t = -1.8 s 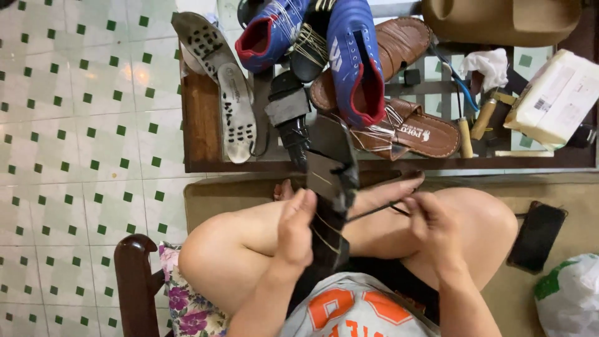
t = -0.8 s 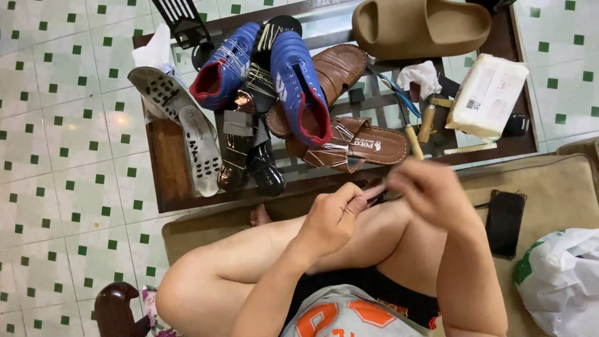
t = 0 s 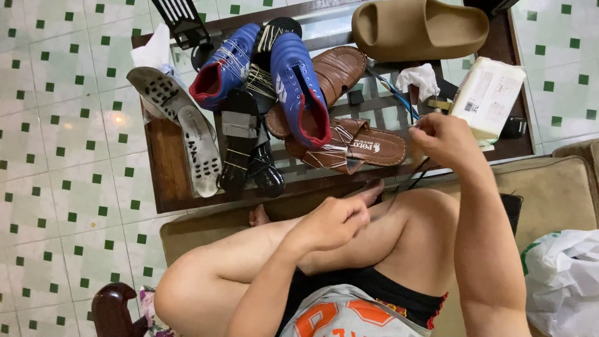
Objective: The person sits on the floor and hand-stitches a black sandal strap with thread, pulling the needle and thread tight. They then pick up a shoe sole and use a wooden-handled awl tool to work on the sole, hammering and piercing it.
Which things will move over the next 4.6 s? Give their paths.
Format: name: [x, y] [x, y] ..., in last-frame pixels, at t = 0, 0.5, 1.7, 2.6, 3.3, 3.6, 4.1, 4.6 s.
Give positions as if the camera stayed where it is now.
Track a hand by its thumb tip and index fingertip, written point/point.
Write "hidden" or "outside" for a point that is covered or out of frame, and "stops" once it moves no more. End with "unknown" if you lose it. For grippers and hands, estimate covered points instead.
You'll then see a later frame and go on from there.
black shoelace: [412, 178] [385, 216] [451, 128] hidden hidden hidden hidden [348, 228]
long awl with pale wooden handle: [415, 140] [379, 165] [420, 146] [409, 150] [354, 215] [343, 226] [352, 214] [357, 205]
pair of grey insoles with black spots: [185, 126] [185, 126] [185, 126] [168, 152] [285, 233] [295, 241] [297, 219] [320, 291]
left hand: [366, 214]/[364, 223] [363, 256]/[370, 246] [268, 194]/[272, 198] [169, 149]/[167, 147] [285, 250]/[284, 247] [301, 257]/[283, 212] [294, 259]/[297, 250] [311, 265]/[321, 253]
right hand: [408, 132]/[415, 133] [379, 166]/[380, 168] [427, 141]/[427, 150] [415, 136]/[409, 135] [332, 226]/[321, 201] [322, 242]/[326, 244] [354, 234]/[342, 216] [360, 213]/[367, 197]

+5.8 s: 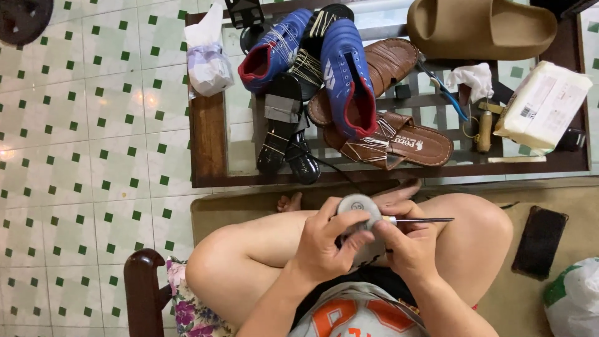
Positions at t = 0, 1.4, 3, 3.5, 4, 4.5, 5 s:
black shoelace: [337, 172] [328, 165] hidden [446, 151] [425, 114] [406, 78] [387, 45]
long awl with pale wooden handle: [391, 220] [404, 203] [401, 209] [340, 166] [308, 158] [318, 166] [375, 189]
pair of grey insoles with black spots: [360, 229] [357, 250] [373, 218] [322, 177] [301, 171] [308, 178] [348, 199]
left hand: [366, 232]/[364, 213] [366, 222]/[349, 185] [376, 221]/[374, 195] [322, 176]/[310, 165] [289, 168]/[279, 160] [299, 181]/[292, 170] [351, 201]/[347, 193]
right hand: [379, 223]/[386, 214] [394, 212]/[393, 198] [387, 210]/[393, 207] [489, 55]/[498, 66] unknown

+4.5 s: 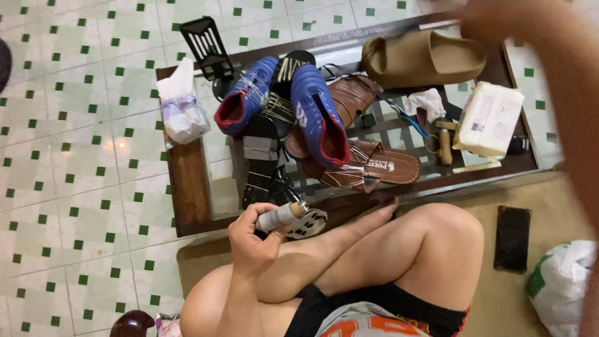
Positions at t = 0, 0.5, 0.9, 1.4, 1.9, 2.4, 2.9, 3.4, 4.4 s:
black shoelace: [369, 116] [348, 88] stops
long awl with pale wooden handle: [301, 208] [357, 227] [370, 232] [358, 221] [352, 217] [367, 229] [363, 236] [350, 234] [353, 222]
awl with brown wooden handle: [446, 146] [445, 155] [457, 140] [438, 161] [376, 242] [426, 323] [415, 304] [361, 246] [408, 318]
pair of grey insoles with black spots: [294, 221] [334, 239] [346, 243] [333, 235] [334, 229] [341, 233] [330, 226] [336, 238] [335, 233]
left hand: [286, 225]/[278, 215] [337, 240]/[333, 234] [345, 249]/[342, 236] [333, 241]/[331, 230] [340, 235]/[324, 235] [360, 239]/[335, 239] [335, 248]/[334, 243] [330, 246]/[332, 238] [335, 228]/[310, 259]

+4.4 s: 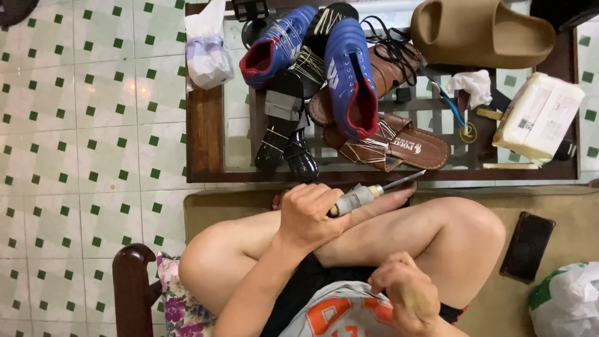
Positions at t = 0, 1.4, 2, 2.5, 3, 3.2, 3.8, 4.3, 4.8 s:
long awl with pale wooden handle: [375, 191] [386, 197] [402, 199] [395, 194] [388, 194] [387, 197] [380, 194] [388, 194] [395, 196]
awl with brown wooden handle: [415, 298] [403, 269] [421, 307] [416, 319] [423, 313] [388, 227] [427, 295] [392, 234] [375, 238]
pair of grey insoles with black spots: [354, 199] [367, 217] [373, 199] [367, 196] [364, 202] [362, 207] [364, 221] [364, 208] [369, 197]
left hand: [354, 195]/[323, 221] [361, 216]/[351, 214] [362, 212]/[355, 206] [353, 201]/[351, 201] [359, 207]/[346, 206] [354, 209]/[342, 211] [362, 218]/[339, 220] [359, 211]/[338, 220] [353, 207]/[348, 208]
right hand: [386, 280]/[381, 263] [392, 279]/[379, 293] [384, 281]/[377, 293] [374, 285]/[372, 292] [369, 294]/[371, 294] [384, 266]/[371, 283] [380, 292]/[375, 297] [393, 275]/[383, 293] [379, 280]/[376, 287]

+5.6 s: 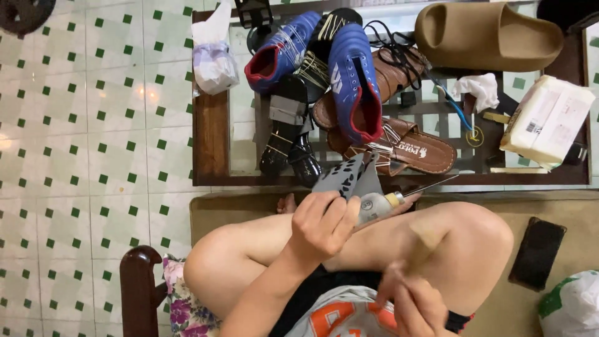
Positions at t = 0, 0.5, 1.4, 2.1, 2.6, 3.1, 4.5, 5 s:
long awl with pale wooden handle: [396, 198] [391, 200] [395, 202] [402, 208] [397, 200] [400, 205] [410, 209] [404, 209]
awl with brown wooden handle: [421, 245] [397, 244] [412, 308] hidden hidden [382, 239] [364, 226] [394, 272]
pair of grey insoles with black spots: [356, 187] [351, 191] [370, 210] [375, 214] [371, 208] [374, 211] [388, 208] [379, 211]
left hand: [353, 199]/[354, 200] [351, 214]/[352, 204] [369, 215]/[351, 215] [386, 223]/[356, 227] [364, 209]/[356, 214] [367, 217]/[358, 218] [402, 216]/[359, 232] [364, 218]/[364, 219]
right hand: [393, 282]/[379, 288] [389, 285]/[376, 290] [388, 284]/[374, 299] [384, 242]/[390, 238] unknown

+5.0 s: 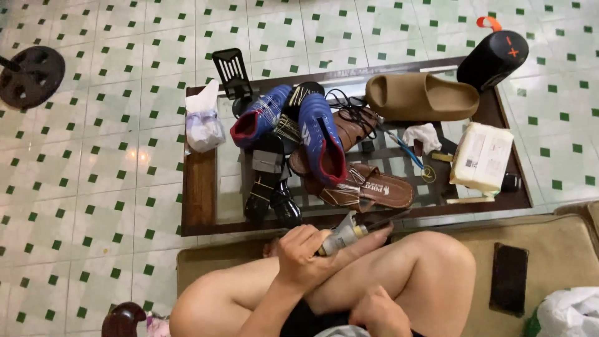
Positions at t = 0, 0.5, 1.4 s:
long awl with pale wooden handle: [360, 230] [360, 227] [319, 188]
awl with brown wooden handle: [368, 298] outside [392, 211]
pair of grey insoles with black spots: [341, 234] [339, 230] [311, 202]
left hand: [329, 241]/[328, 242] [344, 239]/[329, 234] [300, 207]/[298, 202]
right hand: [363, 304]/[354, 320] [373, 326]/[359, 325] [387, 246]/[379, 258]

